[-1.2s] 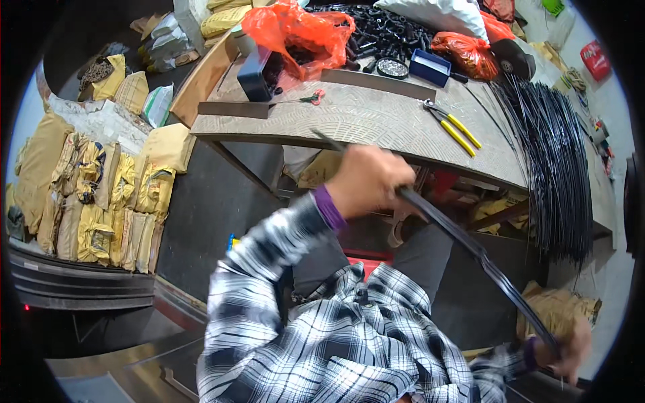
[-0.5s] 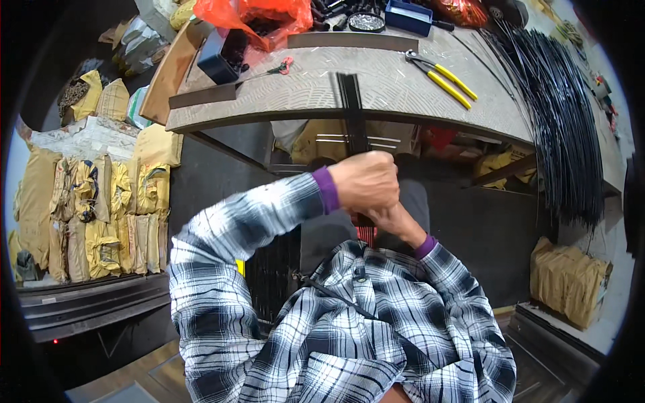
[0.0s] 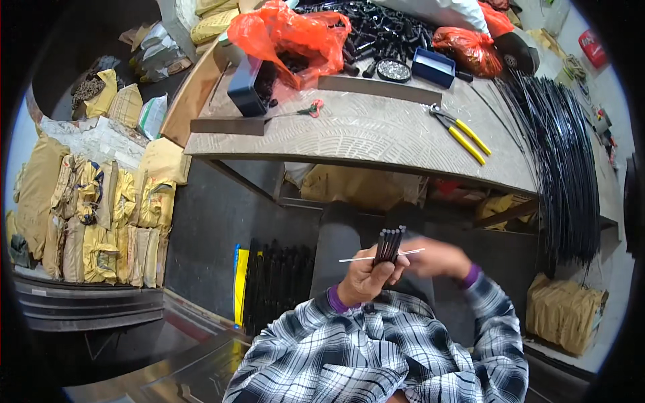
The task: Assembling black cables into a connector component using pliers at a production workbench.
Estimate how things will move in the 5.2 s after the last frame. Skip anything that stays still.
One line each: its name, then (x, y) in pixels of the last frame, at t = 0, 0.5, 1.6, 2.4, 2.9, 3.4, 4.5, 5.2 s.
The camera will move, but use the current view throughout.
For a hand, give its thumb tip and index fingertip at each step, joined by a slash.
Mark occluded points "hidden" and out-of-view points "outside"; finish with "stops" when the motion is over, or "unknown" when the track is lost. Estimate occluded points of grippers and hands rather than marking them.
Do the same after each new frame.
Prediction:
bundle of black ribs threaded with wires: (387, 250) (373, 263) (367, 257) (395, 275) (397, 276) (396, 274) (396, 270) (387, 273)
slim black notched plastic connector: hidden hidden (368, 138) (399, 197) (399, 202) (395, 201) (401, 202) (372, 196)
black tubular plastic connector: hidden hidden (387, 120) (403, 155) (413, 179) (409, 174) (416, 177) (425, 230)
left hand: (389, 267)/(404, 260) (384, 204)/(392, 210) (354, 190)/(373, 191) (398, 228)/(394, 220) (402, 235)/(394, 212) (400, 227)/(389, 206) (398, 224)/(391, 213) (380, 217)/(371, 202)
right hand: (398, 259)/(381, 245) (356, 69)/(356, 62) (368, 133)/(362, 124) (396, 184)/(396, 183) (391, 188)/(401, 188) (383, 187)/(404, 187) (385, 188)/(407, 194) (416, 207)/(406, 192)

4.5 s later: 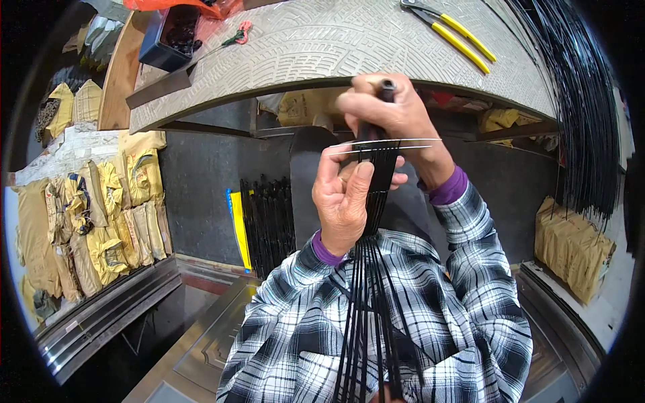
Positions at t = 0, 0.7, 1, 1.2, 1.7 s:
bundle of black ribs threaded with wires: (371, 228) (360, 231) (361, 232) (359, 234) (364, 240)
slim black notched plastic connector: (367, 133) (326, 127) (324, 128) (324, 133) (319, 142)
black tubular plastic connector: (386, 94) (410, 167) (409, 163) (385, 157) (389, 171)
left hand: (368, 164)/(359, 146) (341, 155)/(328, 134) (340, 157)/(323, 137) (340, 164)/(323, 143) (331, 167)/(318, 153)
right hand: (339, 116)/(375, 119) (394, 136)/(379, 114) (383, 137)/(377, 125) (355, 165)/(354, 140) (346, 176)/(347, 169)

